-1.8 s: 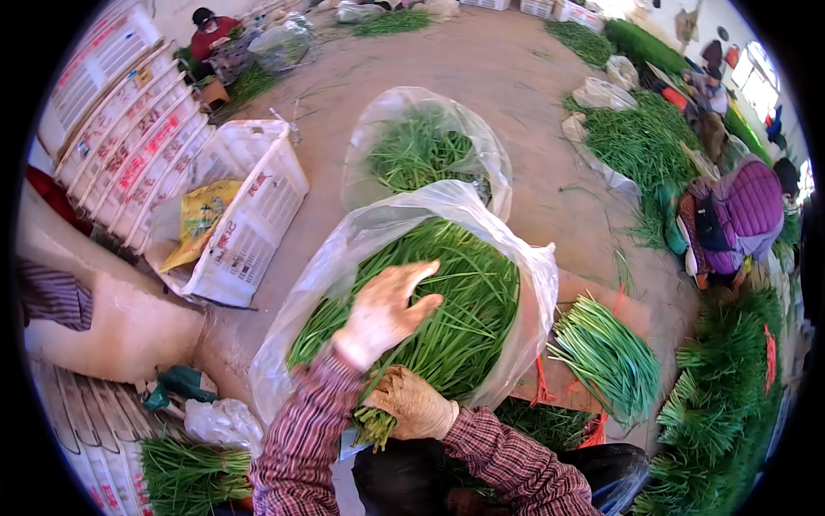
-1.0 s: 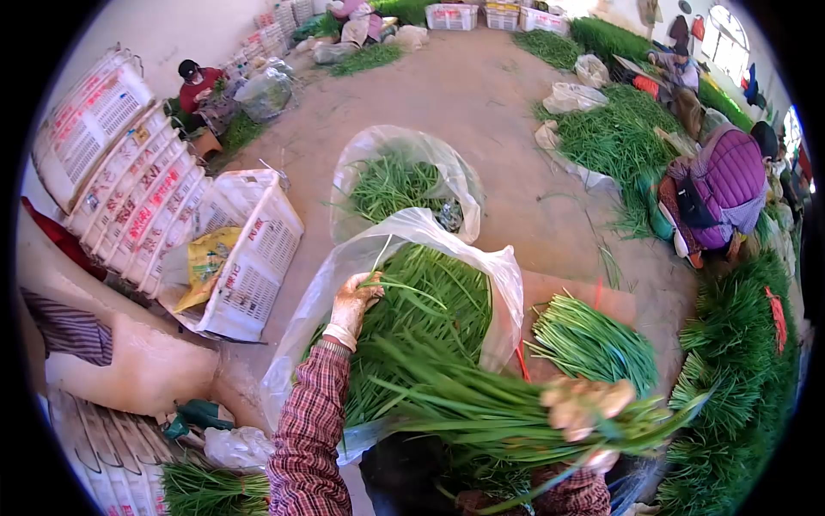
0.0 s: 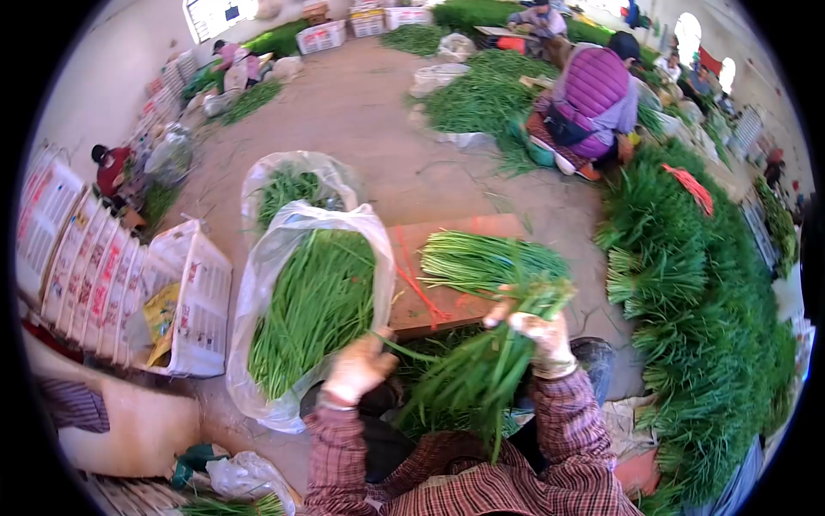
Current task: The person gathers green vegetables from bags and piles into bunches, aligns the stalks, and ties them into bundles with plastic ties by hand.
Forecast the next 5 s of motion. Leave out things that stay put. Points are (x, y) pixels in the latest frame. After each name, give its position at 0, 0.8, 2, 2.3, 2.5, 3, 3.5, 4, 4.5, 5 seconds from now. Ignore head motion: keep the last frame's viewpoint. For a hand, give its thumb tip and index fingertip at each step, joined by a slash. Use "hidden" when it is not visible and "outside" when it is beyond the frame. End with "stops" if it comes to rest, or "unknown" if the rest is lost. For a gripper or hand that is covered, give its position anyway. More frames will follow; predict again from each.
bunch of green chives: (490, 361) (456, 380) (449, 354) (436, 349) (432, 363) (455, 363) (467, 367) (479, 373) (490, 379) (495, 379)
left hand: (391, 360)/(386, 330) (451, 399)/(485, 360) (422, 349)/(446, 348) (468, 371)/(462, 360) (449, 375)/(448, 354) (477, 407)/(472, 386) (475, 414)/(470, 397) (467, 414)/(456, 394) (466, 423)/(458, 384) (465, 418)/(460, 380)
right hand: (517, 321)/(503, 291) (487, 267)/(466, 245) (454, 380)/(463, 365) (455, 393)/(463, 369) (458, 425)/(456, 392) (474, 362)/(509, 289) (524, 340)/(520, 345) (523, 367)/(510, 313) (544, 281)/(539, 273) (525, 352)/(522, 293)

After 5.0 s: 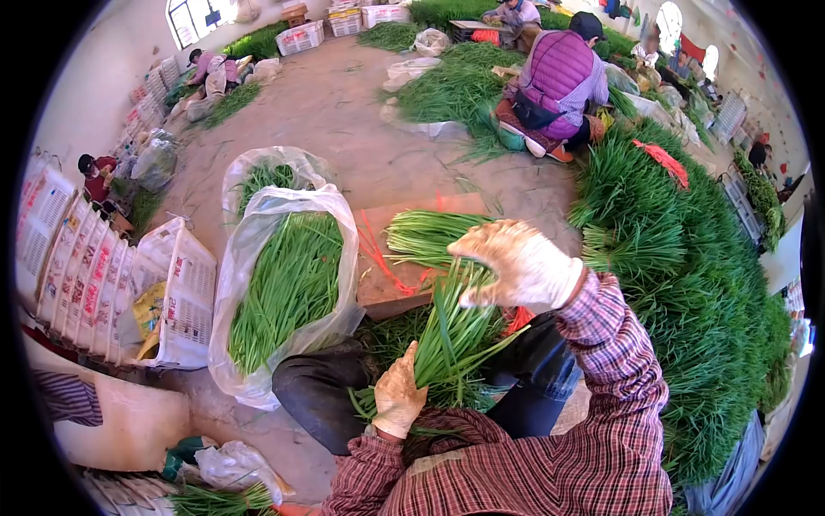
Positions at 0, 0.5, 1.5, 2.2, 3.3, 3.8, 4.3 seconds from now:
bunch of green chives: (451, 342) (452, 355) (418, 348) (431, 359) (412, 340) (410, 345) (403, 348)
left hand: (426, 384)/(413, 341) (419, 392)/(422, 348) (384, 370)/(434, 379) (431, 396)/(431, 378) (405, 375)/(419, 358) (419, 389)/(424, 363) (392, 388)/(416, 379)
right hand: (463, 299)/(458, 245) (465, 323)/(471, 298) (463, 283)/(458, 256) (444, 322)/(453, 305) (457, 298)/(460, 279) (441, 300)/(448, 300) (524, 210)/(527, 211)

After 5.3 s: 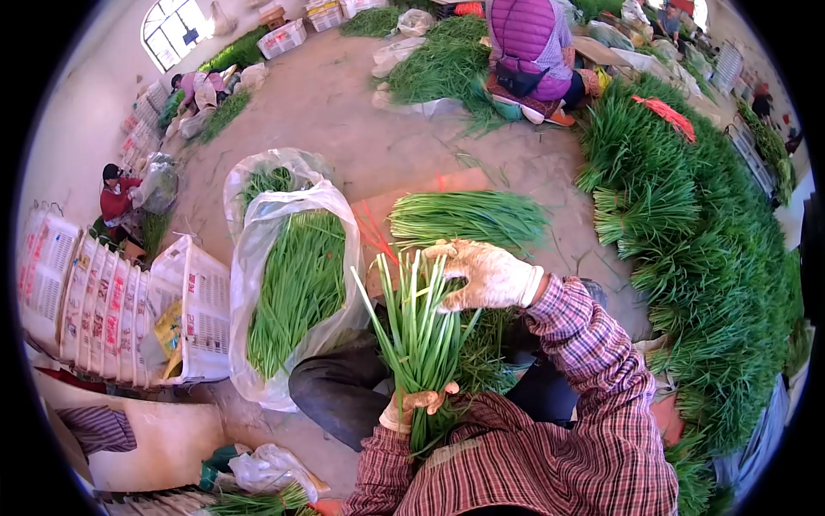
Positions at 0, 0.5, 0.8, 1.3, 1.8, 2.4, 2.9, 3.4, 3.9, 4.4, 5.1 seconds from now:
bunch of green chives: (423, 348) (423, 339) (414, 337) (402, 338) (402, 343) (414, 349) (419, 345) (431, 346) (434, 336) (443, 345) (440, 336)
left hand: (427, 395)/(444, 364) (433, 382)/(443, 356) (424, 375)/(434, 356) (410, 383)/(426, 341) (401, 391)/(429, 353) (410, 402)/(440, 368) (428, 394)/(445, 353) (440, 396)/(456, 362) (454, 380)/(455, 358) (448, 387)/(455, 359) (447, 375)/(444, 350)
right hand: (442, 313)/(426, 280) (458, 245)/(461, 237) (527, 186)/(518, 182) (489, 313)/(476, 301) (431, 322)/(430, 314) (515, 197)/(503, 208) (471, 294)/(467, 257) (505, 246)/(503, 245) (486, 285)/(481, 274) (434, 282)/(434, 271) (513, 195)/(490, 196)

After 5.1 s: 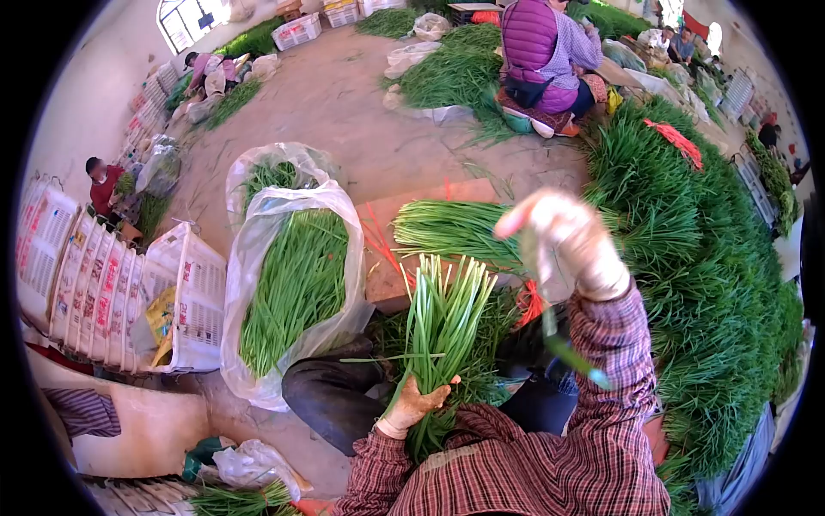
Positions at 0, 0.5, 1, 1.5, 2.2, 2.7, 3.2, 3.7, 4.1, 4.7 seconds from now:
bunch of green chives: (440, 348) (438, 347) (413, 343) (435, 343) (438, 340) (446, 341) (426, 370) (423, 373) (417, 350) (403, 358)
left hand: (444, 387)/(442, 362) (426, 377)/(437, 362) (431, 372)/(427, 352) (455, 394)/(464, 372) (456, 395)/(470, 382) (317, 345)/(309, 321) (403, 351)/(408, 323) (407, 348)/(408, 322) (376, 347)/(385, 299) (369, 359)/(367, 305)
right hand: (536, 221)/(511, 219) (450, 285)/(455, 278) (554, 265)/(537, 257) (447, 343)/(413, 337) (433, 351)/(403, 329) (426, 342)/(412, 328) (422, 377)/(405, 373) (412, 380)/(409, 389) (407, 367)/(416, 335) (415, 373)/(404, 322)

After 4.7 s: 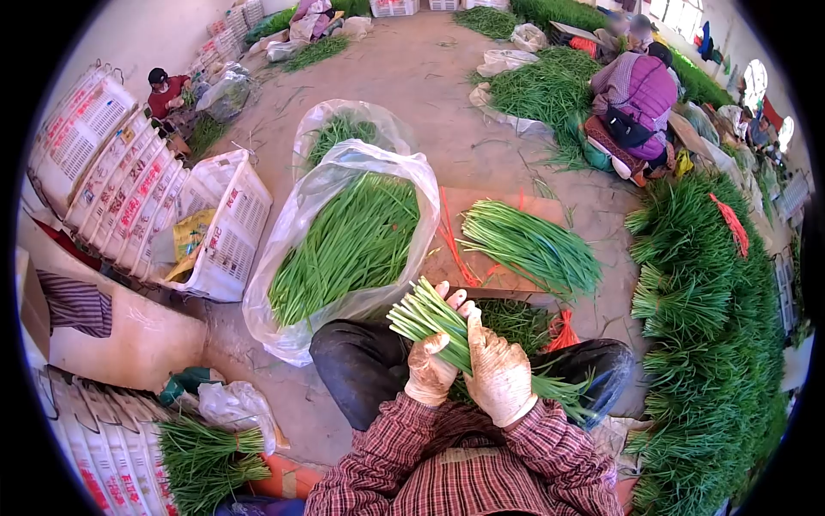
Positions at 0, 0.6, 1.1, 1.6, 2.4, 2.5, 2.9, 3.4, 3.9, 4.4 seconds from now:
bunch of green chives: (467, 348) (417, 332) (423, 340) (427, 338) (467, 365) (466, 365) (473, 366) stops
left hand: (440, 340)/(445, 286) (333, 297)/(329, 258) (349, 292)/(347, 256) (412, 309)/(403, 277) (459, 349)/(471, 302) (462, 353)/(472, 302) (478, 346)/(482, 310) (467, 348)/(491, 316) (470, 349)/(492, 319) (443, 325)/(463, 304)
right hand: (467, 366)/(479, 313) (536, 371)/(546, 330) (543, 341)/(556, 308) (436, 386)/(450, 313) (479, 370)/(450, 383) (478, 371)/(451, 394) (492, 335)/(492, 310) (484, 319)/(484, 311) (477, 320)/(479, 305) (507, 294)/(500, 291)

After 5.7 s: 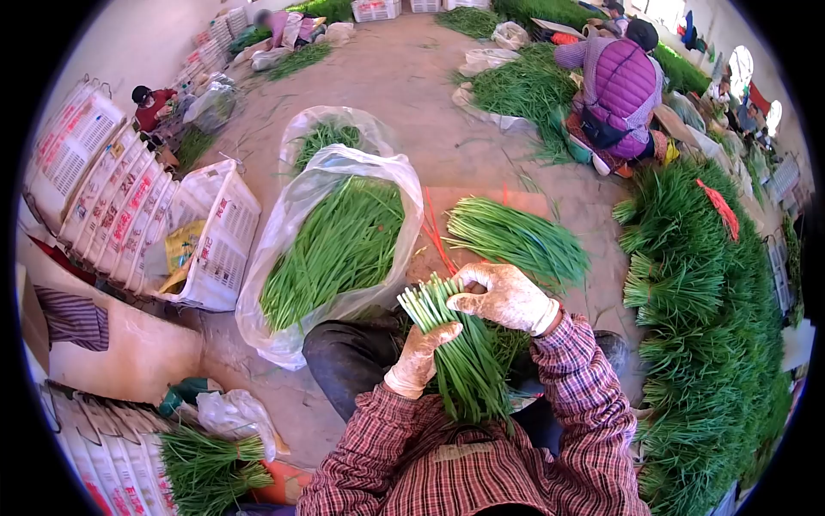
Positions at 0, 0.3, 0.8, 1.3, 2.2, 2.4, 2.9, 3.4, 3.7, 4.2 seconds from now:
bunch of green chives: (460, 351) (457, 357) (459, 363) (461, 367) (463, 366) (463, 373) (468, 371) (401, 312) (409, 316) (396, 315)
left hand: (455, 324)/(455, 301) (465, 334)/(470, 313) (460, 345)/(472, 327) (469, 351)/(476, 331) (469, 341)/(473, 322) (469, 355)/(476, 325) (475, 339)/(478, 330) (305, 279)/(312, 266) (318, 278)/(325, 265) (283, 290)/(291, 275)
right hand: (455, 304)/(456, 291) (457, 304)/(444, 265) (466, 310)/(459, 295) (461, 310)/(463, 300) (467, 321)/(456, 277) (430, 335)/(421, 303) (442, 298)/(445, 287) (532, 317)/(529, 304) (508, 336)/(506, 319) (518, 340)/(519, 323)

